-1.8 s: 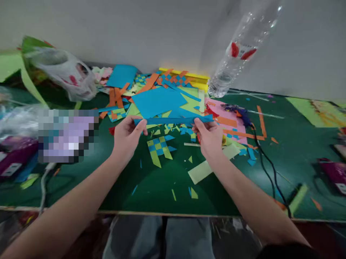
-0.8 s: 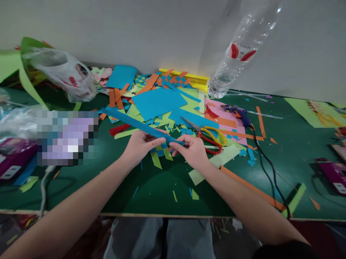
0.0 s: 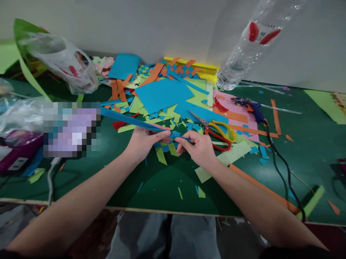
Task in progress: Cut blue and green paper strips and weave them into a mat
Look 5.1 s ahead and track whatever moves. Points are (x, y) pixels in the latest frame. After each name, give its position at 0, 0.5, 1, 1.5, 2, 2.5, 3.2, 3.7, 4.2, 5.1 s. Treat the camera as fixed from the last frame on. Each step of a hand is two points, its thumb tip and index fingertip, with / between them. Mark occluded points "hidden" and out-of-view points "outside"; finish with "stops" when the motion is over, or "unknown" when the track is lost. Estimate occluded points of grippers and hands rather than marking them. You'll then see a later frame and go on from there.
long blue paper strip: (144, 125) (143, 126) (146, 125) (163, 124) (186, 129) (209, 139) (218, 147) (215, 152) (210, 143) (203, 134)
left hand: (170, 132)/(166, 130) (170, 131)/(166, 129) (170, 134)/(166, 130) (160, 122)/(156, 123) (161, 123)/(156, 124) (171, 134)/(167, 136) (174, 140)/(169, 146) (173, 139)/(168, 145) (172, 136)/(165, 143) (175, 141)/(171, 143)
right hand: (176, 140)/(179, 146) (175, 141)/(177, 145) (175, 143)/(177, 147) (188, 130)/(192, 136) (194, 126)/(196, 123) (182, 133)/(185, 137) (177, 141)/(178, 142) (175, 138)/(178, 144) (178, 135)/(179, 142) (178, 138)/(178, 140)

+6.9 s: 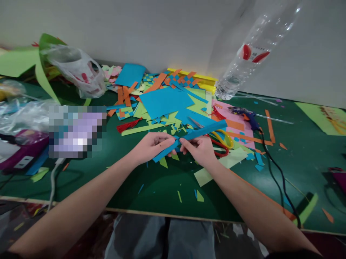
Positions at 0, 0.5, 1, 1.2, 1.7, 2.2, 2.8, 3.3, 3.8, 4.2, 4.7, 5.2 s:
long blue paper strip: (189, 137) (184, 142) (181, 142) (184, 137) (187, 129) (203, 100) (203, 98) (201, 99) (170, 141) (153, 153) stops
blue and green woven paper mat: (166, 153) (166, 153) (166, 153) (166, 153) (166, 153) (166, 153) (164, 148) (147, 110) stops
left hand: (176, 140)/(178, 145) (177, 151)/(174, 155) (177, 151)/(171, 154) (174, 147)/(172, 149) (166, 137)/(166, 136) (167, 140)/(160, 124) (165, 158)/(159, 142) (140, 110)/(132, 110) (158, 133)/(165, 128) (176, 152)/(180, 148) (177, 157)/(185, 148) (179, 166)/(189, 157)
right hand: (180, 139)/(182, 150) (177, 142)/(186, 152) (195, 126)/(195, 141) (209, 117)/(207, 129) (216, 115)/(214, 124) (228, 112)/(227, 119) (217, 115)/(220, 118) (216, 116)/(220, 117) (187, 134)/(186, 130) (213, 126)/(213, 127) (210, 140)/(214, 133) (210, 140)/(214, 134)

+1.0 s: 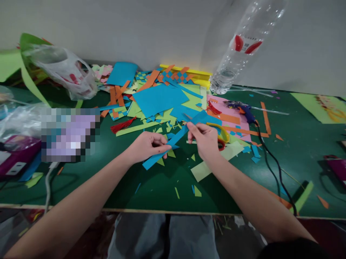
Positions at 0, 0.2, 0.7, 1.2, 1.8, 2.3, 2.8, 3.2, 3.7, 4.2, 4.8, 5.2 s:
long blue paper strip: (175, 139) (179, 134) (181, 125) (197, 95) (196, 93) (194, 94) (164, 139) (149, 152) stops
blue and green woven paper mat: (162, 150) (162, 150) (162, 150) (162, 150) (159, 146) (140, 109) stops
left hand: (172, 148)/(166, 152) (169, 145)/(167, 146) (160, 135)/(161, 134) (162, 138)/(155, 122) (161, 155)/(155, 140) (132, 109)/(125, 109) (150, 131)/(157, 125) (171, 149)/(176, 145) (174, 155)/(181, 145) (176, 162)/(185, 153) (175, 160)/(180, 153) (172, 158)/(175, 153)
right hand: (188, 122)/(190, 137) (203, 112)/(202, 124) (209, 109)/(208, 119) (222, 105)/(222, 113) (211, 109)/(215, 112) (210, 110)/(214, 112) (182, 130)/(181, 127) (207, 121)/(207, 121) (206, 135)/(210, 128) (206, 135)/(209, 129) (186, 154)/(183, 153) (186, 152)/(186, 154)

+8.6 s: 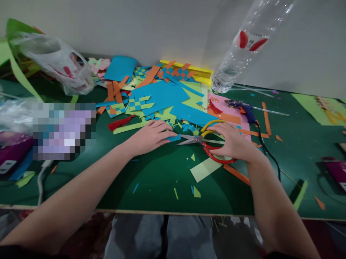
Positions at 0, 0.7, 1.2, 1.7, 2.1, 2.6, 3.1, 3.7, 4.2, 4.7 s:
red and yellow scissors: (201, 140) (202, 140) (200, 141) (198, 142) (195, 142) (193, 143) (196, 143) (193, 143) (189, 146) (186, 147)
left hand: (169, 140)/(175, 136) (164, 138)/(179, 139) (162, 137)/(178, 138) (161, 137)/(178, 138) (162, 137)/(178, 138) (165, 137)/(180, 137) stops
right hand: (208, 149)/(205, 132) (211, 145)/(205, 132) (207, 146)/(202, 135) (205, 148)/(200, 136) (202, 149)/(197, 137) (201, 150)/(198, 138) (203, 150)/(200, 138) (200, 150)/(197, 138) (196, 152)/(193, 141) (192, 155)/(190, 142)

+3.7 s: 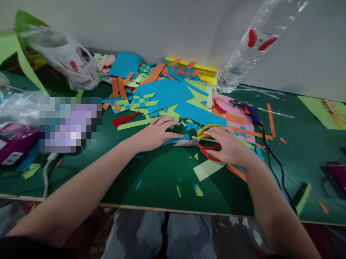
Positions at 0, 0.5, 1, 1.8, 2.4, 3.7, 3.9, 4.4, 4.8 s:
long blue paper strip: (159, 145) (160, 145) (160, 145) (170, 142) stops
red and yellow scissors: (197, 142) (193, 145) (190, 146) (200, 144) (196, 145) (197, 145) (197, 145) (195, 146) (193, 146)
left hand: (168, 136)/(182, 137) (169, 136)/(183, 136) (170, 136)/(183, 137) (180, 127)/(189, 121) (168, 135)/(182, 139) (172, 139)/(182, 133) (172, 138)/(182, 131) stops
right hand: (204, 149)/(201, 137) (200, 151)/(196, 140) (196, 154)/(194, 141) (206, 152)/(205, 141) (202, 153)/(201, 141) (204, 153)/(201, 142) (203, 153)/(200, 140) (202, 154)/(200, 143) (198, 154)/(199, 144)

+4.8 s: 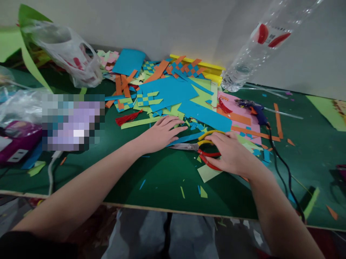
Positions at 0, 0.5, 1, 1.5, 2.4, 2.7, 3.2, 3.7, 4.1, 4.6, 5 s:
long blue paper strip: (173, 142) (172, 144) (172, 144) (172, 144) (173, 143) (174, 142) (179, 140) stops
red and yellow scissors: (197, 147) (196, 147) (193, 148) (190, 150) (191, 151) (192, 150) (197, 147) (194, 147) (195, 147) (195, 147) (191, 149)
left hand: (177, 137)/(186, 129) (177, 138)/(186, 129) (177, 139)/(186, 128) (177, 139)/(186, 129) (164, 143)/(170, 128) (168, 141)/(174, 127) (176, 139)/(182, 124) (176, 139)/(180, 122) stops
right hand: (203, 155)/(204, 145) (203, 155)/(201, 143) (200, 155)/(198, 144) (196, 157)/(195, 145) (196, 159)/(198, 149) (197, 158)/(199, 148) (203, 156)/(204, 146) (200, 155)/(200, 145) (200, 156)/(199, 144) (201, 156)/(199, 145) (197, 158)/(197, 147)

